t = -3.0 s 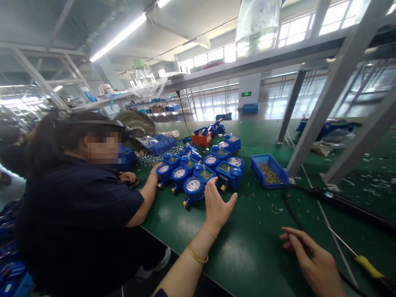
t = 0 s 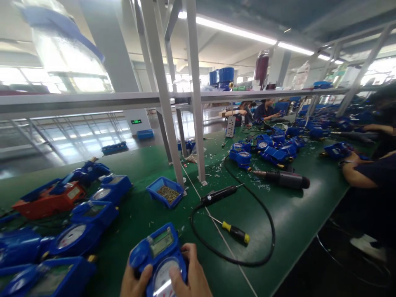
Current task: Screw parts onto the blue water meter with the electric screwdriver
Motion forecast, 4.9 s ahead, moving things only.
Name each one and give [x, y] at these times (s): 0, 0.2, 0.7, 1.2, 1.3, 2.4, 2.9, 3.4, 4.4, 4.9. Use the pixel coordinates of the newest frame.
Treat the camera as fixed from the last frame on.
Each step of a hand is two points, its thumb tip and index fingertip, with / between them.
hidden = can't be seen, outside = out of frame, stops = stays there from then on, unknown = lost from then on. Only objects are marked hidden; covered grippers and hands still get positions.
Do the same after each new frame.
blue water meter: [163, 266] [182, 256] [194, 258] [196, 256] [196, 257] [190, 267] [172, 276] [204, 263] [212, 255] [214, 250]
black corded electric screwdriver: [220, 195] [220, 195] [220, 195] [220, 195] [220, 195] [243, 160] [194, 171] [169, 192] [91, 237] [143, 211]
right hand: [171, 268]/[179, 248] [193, 260]/[193, 251] [235, 233]/[237, 224] [231, 232]/[234, 224] [230, 233]/[234, 224] [230, 164]/[238, 157] [179, 182]/[185, 175] [173, 178]/[179, 167] [103, 231]/[107, 224] unknown

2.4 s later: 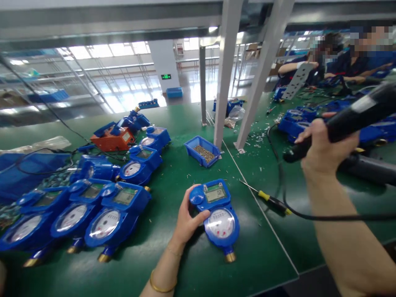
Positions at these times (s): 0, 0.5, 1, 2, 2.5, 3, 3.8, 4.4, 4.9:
black corded electric screwdriver: [343, 124] [271, 126] [226, 149] [137, 182] [195, 167] [274, 146] [243, 129] [240, 128] [325, 123]
left hand: [209, 211]/[198, 187] [203, 207]/[193, 194] [214, 217]/[203, 202] [213, 221]/[203, 199] [216, 221]/[204, 200] [211, 211]/[203, 197] [206, 207]/[199, 199] [206, 208]/[198, 200] [208, 210]/[200, 197]
right hand: [306, 129]/[322, 121] [237, 139]/[245, 132] [235, 132]/[244, 118] [156, 172]/[158, 166] unknown

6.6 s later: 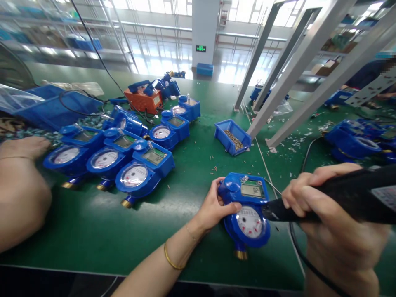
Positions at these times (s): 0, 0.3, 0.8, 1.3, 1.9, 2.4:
blue water meter: [247, 209] [247, 210] [247, 211] [244, 213] [243, 217] [245, 217]
black corded electric screwdriver: [337, 200] [341, 207] hidden hidden [275, 187] [276, 192]
left hand: [242, 206]/[227, 180] [243, 207]/[227, 181] [235, 195]/[227, 182] [232, 190]/[227, 183] [227, 186]/[231, 190] [226, 187]/[227, 189]
right hand: [292, 184]/[315, 185] [301, 193]/[332, 191] unknown

